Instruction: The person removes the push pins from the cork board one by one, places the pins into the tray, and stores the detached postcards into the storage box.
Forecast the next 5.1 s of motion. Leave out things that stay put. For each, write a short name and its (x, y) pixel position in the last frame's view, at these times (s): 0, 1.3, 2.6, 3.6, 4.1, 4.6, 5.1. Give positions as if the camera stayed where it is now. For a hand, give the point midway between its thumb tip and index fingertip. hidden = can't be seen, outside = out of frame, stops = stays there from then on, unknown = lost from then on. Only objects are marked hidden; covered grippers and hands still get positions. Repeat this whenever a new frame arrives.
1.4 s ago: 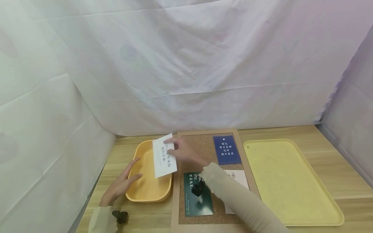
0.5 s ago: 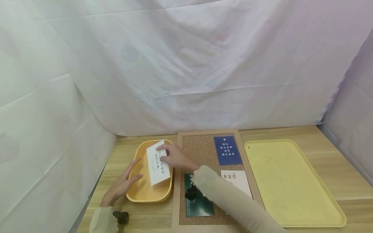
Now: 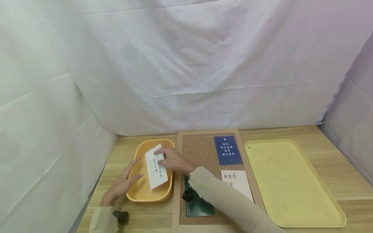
white postcard with dark lettering: (156, 167) (157, 168) (156, 170) (154, 175) stops

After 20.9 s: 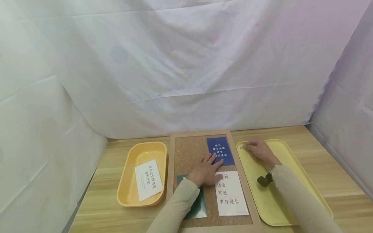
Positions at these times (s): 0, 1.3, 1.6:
right hand: (246, 147) (232, 140) unknown

